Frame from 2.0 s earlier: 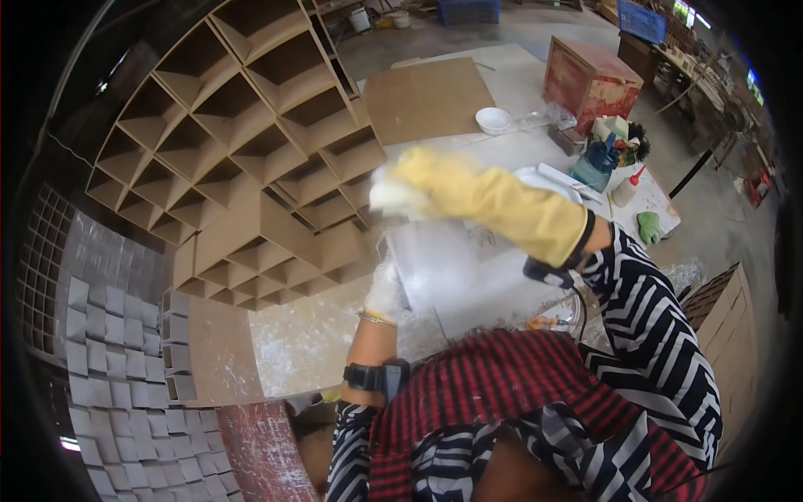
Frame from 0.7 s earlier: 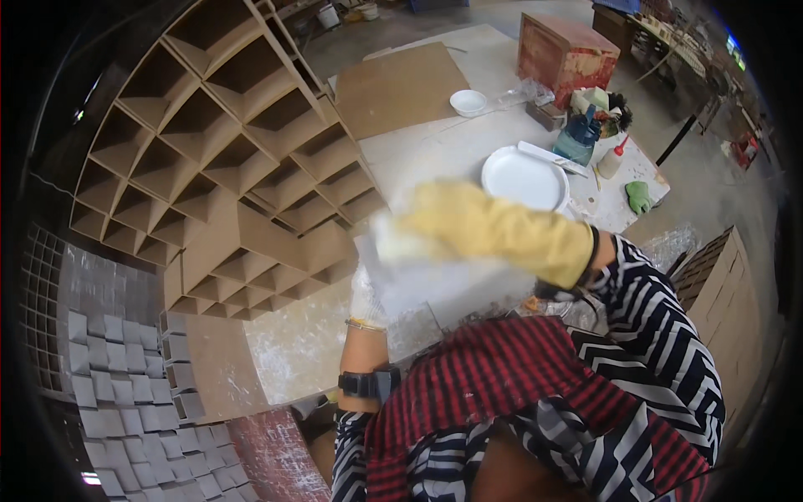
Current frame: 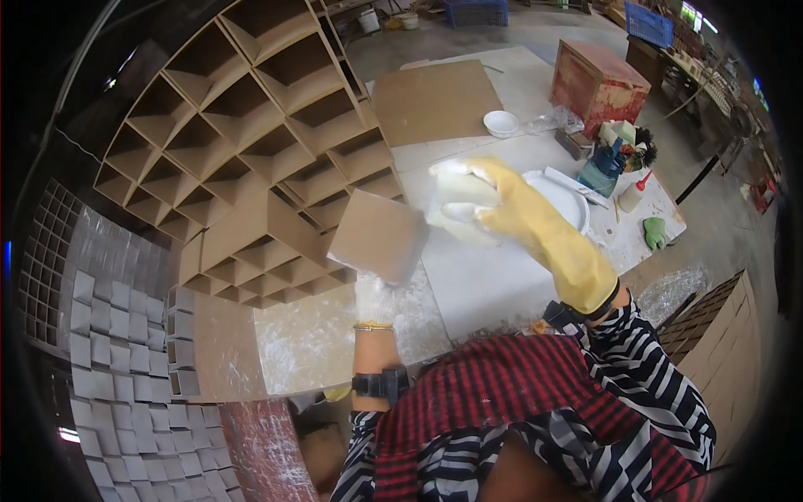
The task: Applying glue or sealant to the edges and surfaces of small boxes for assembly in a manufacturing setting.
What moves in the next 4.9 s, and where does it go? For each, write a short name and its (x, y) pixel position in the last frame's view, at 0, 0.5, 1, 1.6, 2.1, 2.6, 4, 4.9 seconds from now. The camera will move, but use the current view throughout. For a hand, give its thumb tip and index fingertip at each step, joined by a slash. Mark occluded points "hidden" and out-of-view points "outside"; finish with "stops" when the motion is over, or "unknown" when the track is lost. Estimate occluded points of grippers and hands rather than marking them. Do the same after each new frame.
pale yellow sponge: (459, 205) (393, 291) (420, 249) (409, 181) (402, 183) (389, 226) (459, 188) (402, 231)
small open square box: (379, 237) (379, 244) (392, 233) (416, 244) (415, 256) (420, 267) (417, 247) (386, 236)
left hand: (373, 253)/(382, 241) (354, 261)/(370, 245) (381, 242)/(394, 227) (372, 234)/(399, 225) (376, 240)/(399, 231) (390, 252)/(408, 241) (371, 249)/(391, 231) (359, 239)/(374, 222)
right hand: (457, 208)/(449, 172) (413, 301)/(383, 275) (431, 261)/(415, 231) (418, 193)/(400, 172) (398, 199)/(397, 173) (394, 235)/(380, 214) (459, 196)/(449, 157) (422, 248)/(404, 220)

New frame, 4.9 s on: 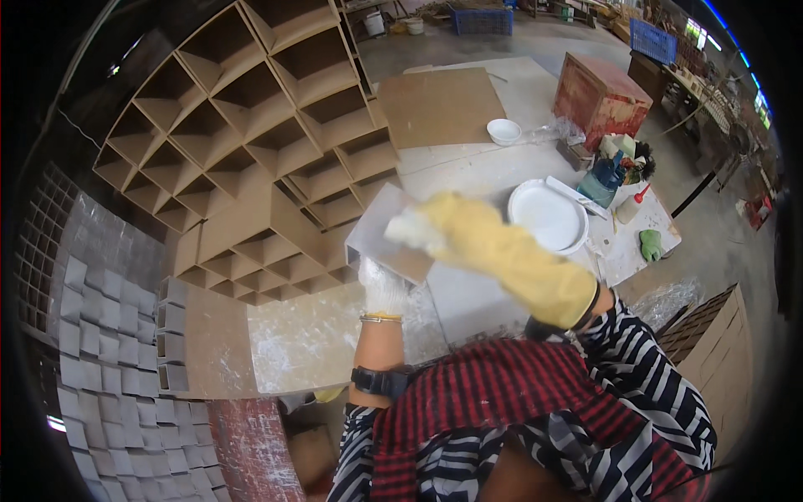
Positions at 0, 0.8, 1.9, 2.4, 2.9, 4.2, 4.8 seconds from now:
pale yellow sponge: (412, 231) (400, 230) (459, 271) (450, 272) (418, 299) (461, 273) (471, 271)
small open square box: (393, 236) (417, 254) (395, 253) (399, 255) (411, 265) (261, 371) (258, 364)
left hand: (365, 237)/(382, 222) (387, 228)/(398, 223) (368, 245)/(390, 228) (372, 245)/(395, 232) (404, 257)/(424, 250) (250, 348)/(261, 362) (297, 252)/(282, 242)
right hand: (431, 249)/(415, 221) (422, 247)/(389, 209) (473, 282)/(437, 255) (472, 281)/(433, 254) (439, 300)/(398, 277) (463, 268)/(452, 245) (474, 269)/(469, 249)

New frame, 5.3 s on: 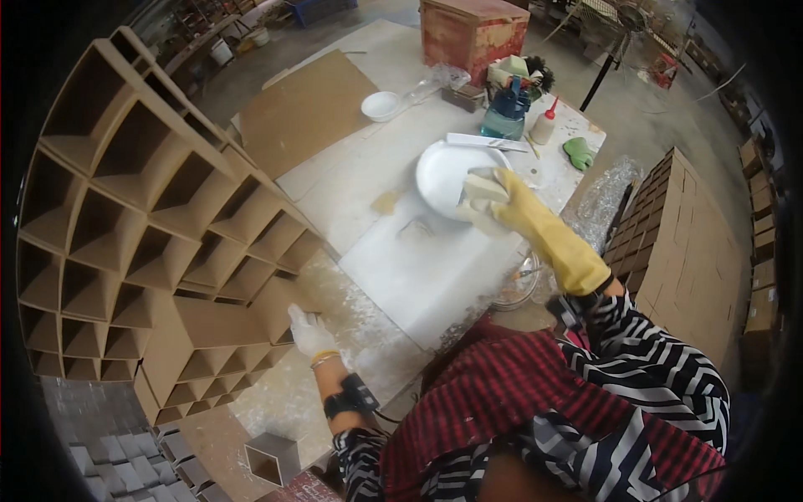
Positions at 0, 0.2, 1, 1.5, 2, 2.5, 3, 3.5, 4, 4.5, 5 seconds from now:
pale yellow sponge: (482, 201) (472, 182) (472, 162) (462, 177) (470, 165) (396, 283) (393, 303) (395, 289) (406, 328) (408, 330) (405, 294)
small open square box: (280, 307) (281, 311) (375, 283) (381, 281) (404, 269) (398, 293) (410, 294) stops
left hand: (289, 310)/(293, 302) (282, 309)/(289, 299) (375, 310)/(367, 303) (387, 308)/(376, 297) (379, 301)/(377, 288) (373, 324)/(377, 308) (404, 321)/(389, 308) (410, 322)/(393, 311) (393, 323)/(383, 309) (391, 324)/(383, 309) (392, 317)/(380, 304)
right hand: (477, 200)/(474, 181) (479, 186)/(471, 164) (471, 169)/(472, 145) (467, 186)/(467, 161) (479, 154)/(469, 153) (406, 287)/(386, 259) (405, 306)/(388, 282) (414, 293)/(395, 270) (418, 318)/(394, 309) (424, 319)/(397, 316) (410, 278)/(404, 275)

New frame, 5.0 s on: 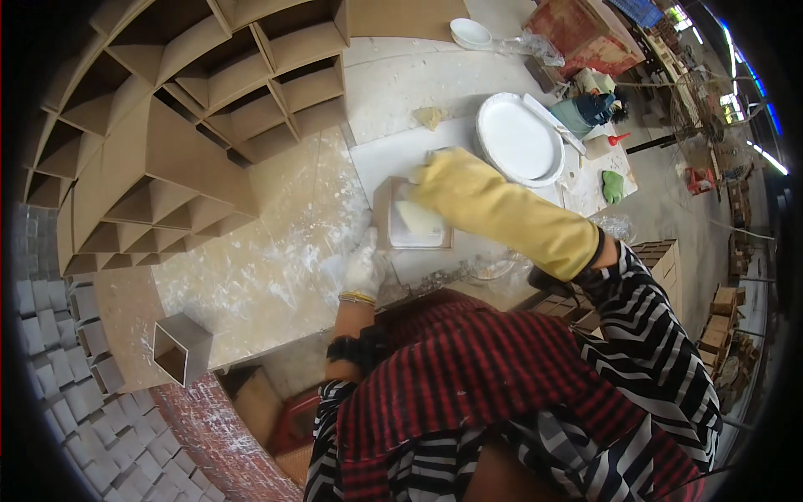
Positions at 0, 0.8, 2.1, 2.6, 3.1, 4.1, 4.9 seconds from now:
pale yellow sponge: (418, 213) (451, 244) (399, 258) (402, 247) (402, 258) (408, 196) (467, 261)
small open square box: (413, 215) (409, 215) (409, 210) (412, 206) (410, 216) (411, 213) (428, 220)
left hand: (379, 231)/(371, 212) (384, 238)/(365, 217) (374, 230)/(368, 214) (381, 231)/(369, 211) (349, 229)/(356, 212) (373, 223)/(371, 212) (385, 221)/(381, 206)
right hand: (433, 200)/(426, 194) (474, 236)/(456, 228) (421, 249)/(389, 229) (416, 239)/(392, 221) (421, 260)/(391, 239) (403, 182)/(411, 177) (490, 256)/(477, 240)

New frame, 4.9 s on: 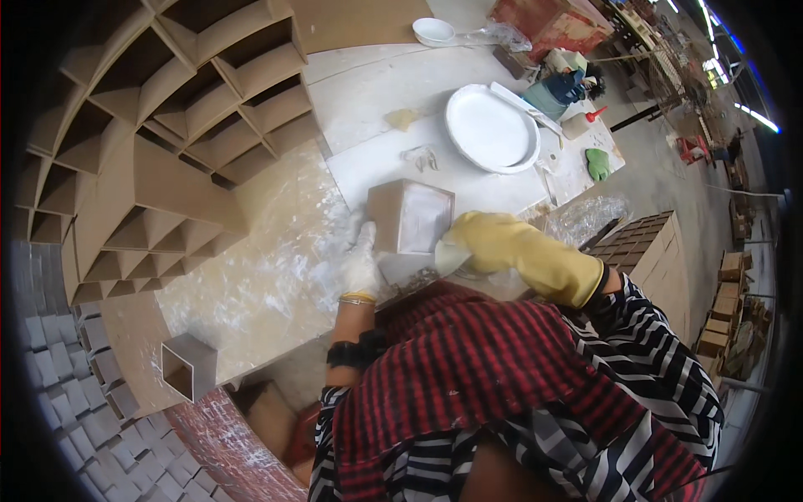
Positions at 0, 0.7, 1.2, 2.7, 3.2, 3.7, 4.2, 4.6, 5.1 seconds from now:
pale yellow sponge: (452, 255) (433, 252) (469, 159) (392, 209) (343, 211) (369, 245) (336, 181) (385, 180) (459, 161)
small open square box: (410, 218) (401, 217) (375, 204) (374, 212) (374, 210) (379, 206) (378, 214) (381, 212) (384, 208)
left hand: (368, 224)/(364, 210) (358, 223)/(358, 214) (374, 220)/(356, 187) (381, 250)/(321, 220) (387, 249)/(339, 219) (383, 250)/(341, 218) (376, 235)/(337, 217) (371, 237)/(333, 214) (372, 221)/(350, 189)
right hand: (474, 247)/(459, 233) (446, 250)/(416, 230) (461, 166)/(458, 144) (393, 221)/(382, 192) (353, 217)/(351, 202) (393, 242)/(365, 219) (347, 184)/(345, 178) (392, 183)/(385, 172) (459, 156)/(459, 135)

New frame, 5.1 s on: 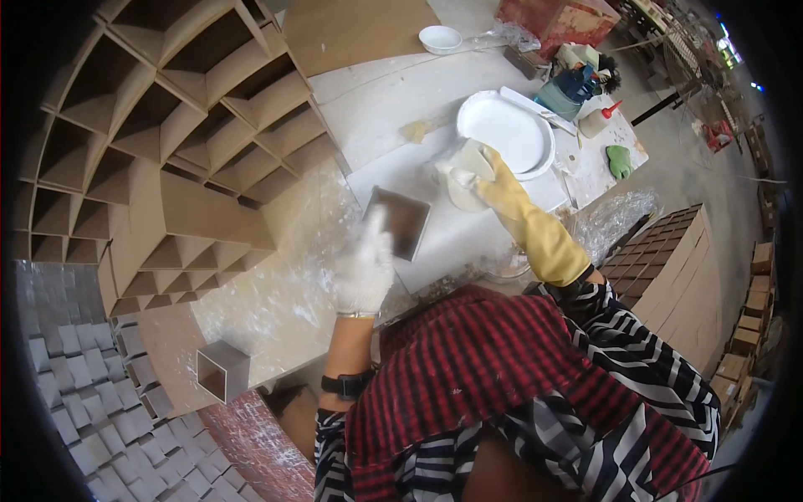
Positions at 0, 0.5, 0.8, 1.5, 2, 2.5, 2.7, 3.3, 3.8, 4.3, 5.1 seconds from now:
pale yellow sponge: (465, 174) (505, 166) (480, 169) (433, 204) (386, 200) (448, 125) (505, 118) (494, 136) (531, 119) (488, 137) (412, 147)
small open square box: (397, 225) (384, 235) (384, 244) (375, 238) (392, 225) (374, 220) (366, 231) (388, 227) (406, 201) (430, 181) (376, 201)
left hand: (386, 238)/(364, 208) (402, 226)/(406, 229) (407, 232)/(393, 232) (341, 224)/(367, 215) (361, 202)/(376, 187) (332, 213)/(353, 196) (318, 223)/(347, 206) (344, 214)/(370, 202) (358, 193)/(377, 183) (403, 153)/(420, 145) (349, 189)/(356, 178)
right hand: (463, 171)/(466, 147) (514, 195)/(513, 154) (486, 164)/(468, 157) (425, 207)/(424, 182) (393, 213)/(378, 196) (446, 138)/(440, 98) (504, 125)/(506, 105) (498, 143)/(502, 123) (529, 111)/(518, 106) (493, 147)/(485, 112) (416, 166)/(412, 125)

